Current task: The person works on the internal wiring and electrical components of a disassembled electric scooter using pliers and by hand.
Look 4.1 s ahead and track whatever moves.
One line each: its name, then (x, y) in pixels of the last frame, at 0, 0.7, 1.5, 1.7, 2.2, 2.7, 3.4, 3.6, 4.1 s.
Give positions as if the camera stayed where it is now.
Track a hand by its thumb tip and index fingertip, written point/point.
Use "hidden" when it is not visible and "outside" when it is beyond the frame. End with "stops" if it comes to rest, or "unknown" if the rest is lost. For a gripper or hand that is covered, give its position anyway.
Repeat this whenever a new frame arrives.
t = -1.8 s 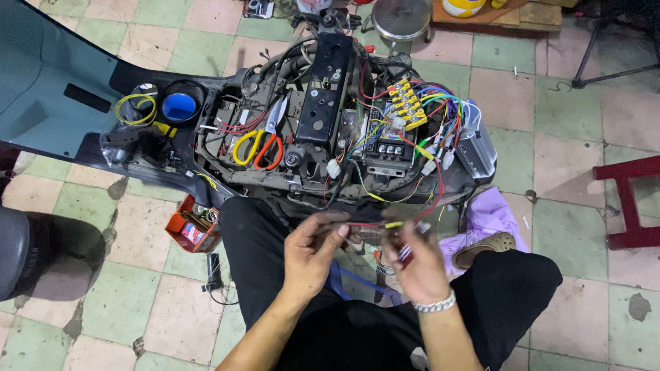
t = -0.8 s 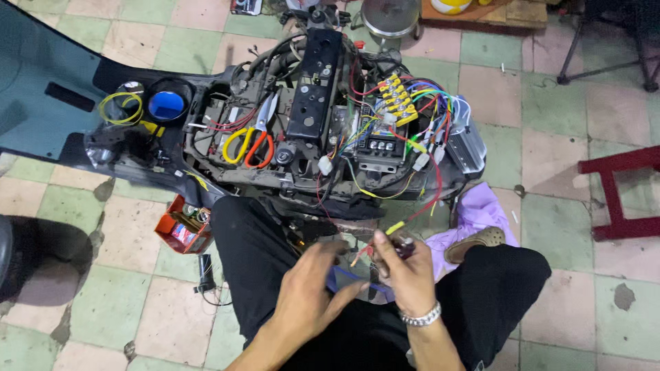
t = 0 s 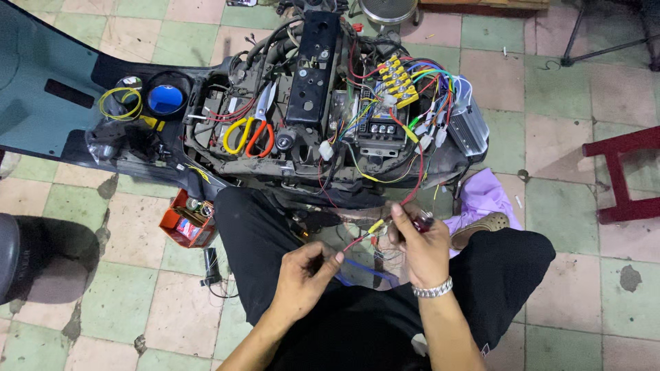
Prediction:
red wire with yellow sleeve: (400, 206) (390, 207) (387, 207) (388, 207) (383, 205) (378, 208) (380, 207) (382, 207) (389, 206)
red lighter: (421, 223) (412, 215) (410, 211) (411, 211) (408, 212) (402, 214) (401, 219) (404, 218) (412, 216)
short yellow heat-shrink sleeve: (411, 135) (411, 135) (411, 135) (411, 135) (411, 135) (411, 135) (411, 135) (411, 135) (380, 142)
left hand: (341, 256)/(333, 266) (365, 262)/(350, 254) (363, 266)/(370, 248) (366, 266)/(370, 249) (361, 265)/(361, 251) (363, 270)/(357, 258) (374, 194)/(365, 180) (400, 149)/(388, 141) (381, 145)/(382, 146)
right hand: (398, 209)/(390, 209) (390, 206)/(383, 210) (392, 200)/(384, 205) (391, 200)/(383, 205) (388, 202)/(384, 209) (383, 205)/(375, 210) (381, 214)/(377, 215) (381, 213)/(379, 216) (389, 211)/(391, 220)

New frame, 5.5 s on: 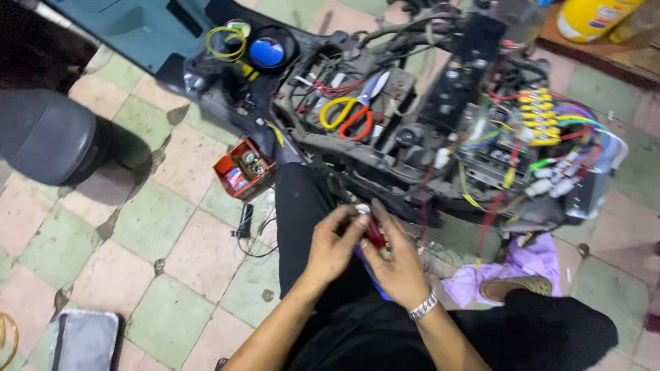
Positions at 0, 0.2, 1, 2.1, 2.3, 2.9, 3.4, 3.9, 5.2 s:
scissors with orange and yellow handles: (358, 106) (358, 106) (356, 100) (526, 294) (531, 267) (556, 212) (542, 216) (545, 211) (538, 204)
red wire with yellow sleeve: (487, 225) (487, 225) (487, 225) (463, 230) (461, 228) (478, 216) (480, 217) (479, 213) (463, 207)
red lighter: (372, 229) (284, 173) hidden hidden hidden hidden hidden hidden hidden
left hand: (370, 221)/(369, 215) (278, 169)/(279, 173) (350, 129)/(335, 111) (490, 197)/(483, 184) (486, 195)/(484, 187) (499, 194)/(506, 180) (499, 195)/(503, 184) (494, 193)/(502, 181) (484, 178)/(485, 174)
right hand: (366, 243)/(378, 200) (332, 243)/(341, 207) (327, 241)/(328, 223) (470, 286)/(496, 268) (469, 259)/(510, 246) (477, 230)/(520, 211) (477, 231)/(509, 212) (478, 226)/(510, 211) (468, 221)/(502, 204)

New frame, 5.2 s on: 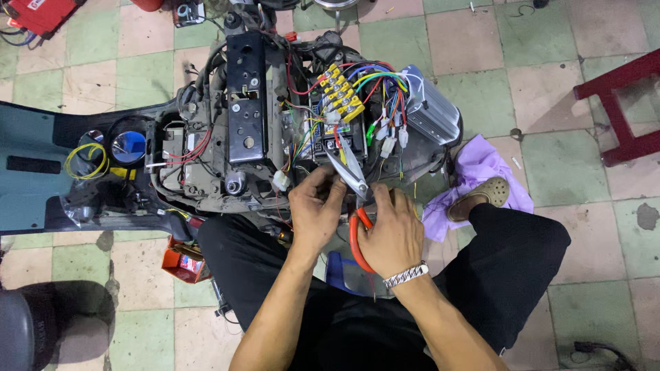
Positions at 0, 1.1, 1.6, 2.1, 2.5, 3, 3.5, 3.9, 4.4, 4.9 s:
scissors with orange and yellow handles: (363, 196) (362, 200) (359, 197) (359, 197) (359, 198) (355, 201) (352, 198) (373, 190) (383, 176) (390, 168)
red wire with yellow sleeve: (349, 206) (348, 209) (344, 225) (346, 215) (342, 226) (344, 229) (340, 231) (352, 229) (364, 231) (385, 230)
short yellow heat-shrink sleeve: (342, 156) (342, 156) (342, 156) (342, 156) (342, 156) (342, 156) (342, 156) (346, 161) (349, 159) (329, 146)
left hand: (342, 176)/(343, 171) (341, 175)/(343, 171) (342, 172)/(342, 167) (342, 171)/(342, 167) (341, 173)/(341, 168) (340, 173)/(342, 168) (342, 172)/(340, 167) (346, 174)/(346, 171) (347, 173)/(345, 169) (330, 147)/(316, 145)
right hand: (357, 216)/(376, 186) (358, 216)/(372, 189) (358, 214)/(370, 187) (360, 217)/(370, 187) (357, 215)/(369, 188) (358, 214)/(366, 189) (353, 210)/(365, 182) (352, 195)/(368, 191) (358, 182)/(367, 169) (366, 178)/(374, 163)

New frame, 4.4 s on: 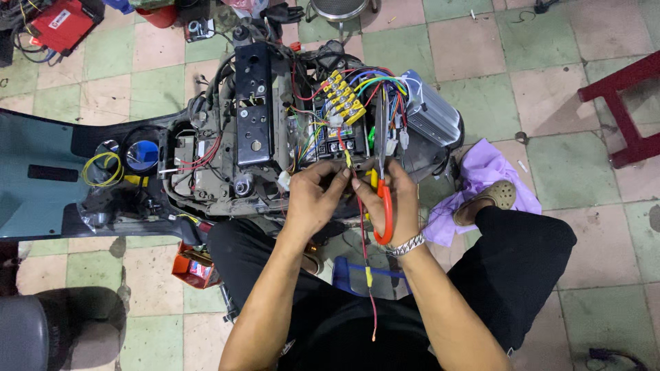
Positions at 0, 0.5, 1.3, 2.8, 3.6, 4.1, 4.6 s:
scissors with orange and yellow handles: (381, 175) (387, 166) (363, 154) (344, 139) (388, 172) (379, 176) (390, 169)
red wire with yellow sleeve: (363, 229) (384, 228) (347, 229) (333, 218) (355, 225) (352, 220) (370, 225)
short yellow heat-shrink sleeve: (348, 159) (328, 146) hidden (413, 261) hidden hidden hidden
left hand: (346, 173)/(344, 169) (329, 147)/(315, 145) (342, 163)/(334, 162) (388, 240)/(378, 242) (350, 168)/(354, 171) (347, 170)/(347, 174) (348, 173)/(341, 168)
right hand: (357, 181)/(365, 169) (364, 176)/(372, 162) (353, 165)/(359, 151) (339, 159)/(350, 140) (363, 183)/(371, 169) (357, 190)/(364, 176) (366, 186)/(372, 170)

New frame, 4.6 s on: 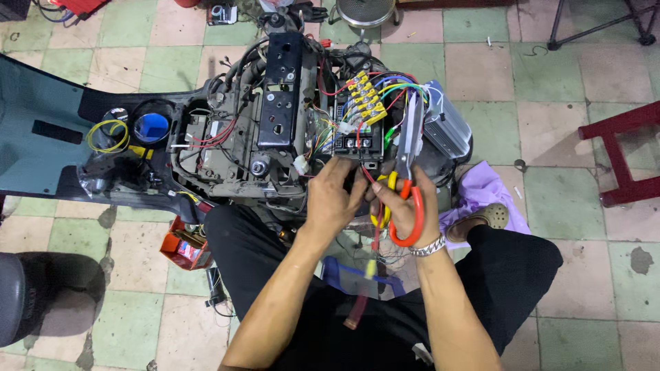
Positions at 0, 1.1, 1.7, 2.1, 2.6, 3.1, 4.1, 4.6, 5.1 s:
scissors with orange and yellow handles: (402, 175) (403, 173) (383, 125) (405, 183) (397, 187) (398, 187) (409, 185) (405, 177) (395, 186)
red wire with yellow sleeve: (376, 227) (355, 214) (344, 214) (366, 207) (379, 201) (384, 199) (384, 217) (385, 214) (383, 201)
left hand: (362, 173)/(356, 168) (359, 171)/(355, 162) (358, 174)/(357, 162) (368, 181)/(368, 164) (377, 176)/(377, 159) (382, 178)/(381, 162) (372, 181)/(369, 162) (367, 168)/(367, 166) (370, 165)/(371, 162)
right hand: (377, 189)/(384, 174) (376, 177)/(392, 176) (354, 143)/(371, 129) (395, 192)/(417, 164) (391, 209)/(408, 176) (396, 209)/(411, 177) (387, 192)/(404, 183) (380, 186)/(396, 176) (386, 201)/(406, 178)

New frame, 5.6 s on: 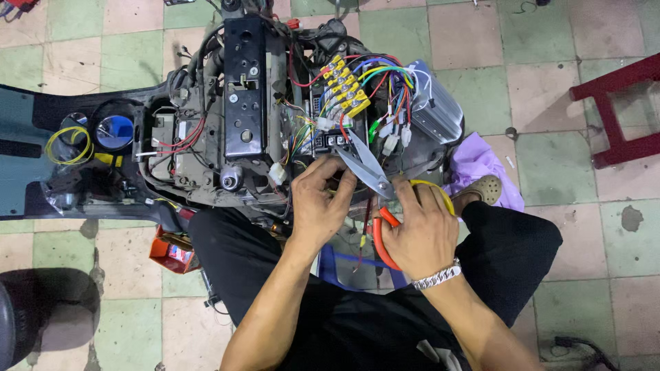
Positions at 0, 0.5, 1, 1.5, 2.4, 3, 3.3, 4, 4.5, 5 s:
scissors with orange and yellow handles: (385, 192) (383, 193) (381, 198) (384, 171) (410, 156) (375, 156) (376, 160) (405, 163) (397, 171) (399, 170)
red wire with yellow sleeve: (368, 211) (374, 208) (366, 218) (366, 216) (400, 237) (375, 229) (380, 228) (401, 236) (388, 238) (383, 240)
left hand: (352, 171)/(350, 166) (353, 173)/(350, 168) (351, 172)/(346, 170) (347, 170)/(349, 167) (358, 166)/(352, 162) (329, 188)/(324, 166) (322, 182)/(320, 162) (349, 180)/(350, 163) (353, 170)/(350, 163) (350, 152)/(344, 149)
right hand: (380, 209)/(396, 177) (377, 212)/(395, 179) (389, 216)/(392, 185) (358, 184)/(368, 169) (388, 170)/(383, 167) (354, 181)/(358, 168) (356, 181)/(357, 166) (382, 182)/(379, 178) (368, 182)/(372, 200) (372, 181)/(373, 176)

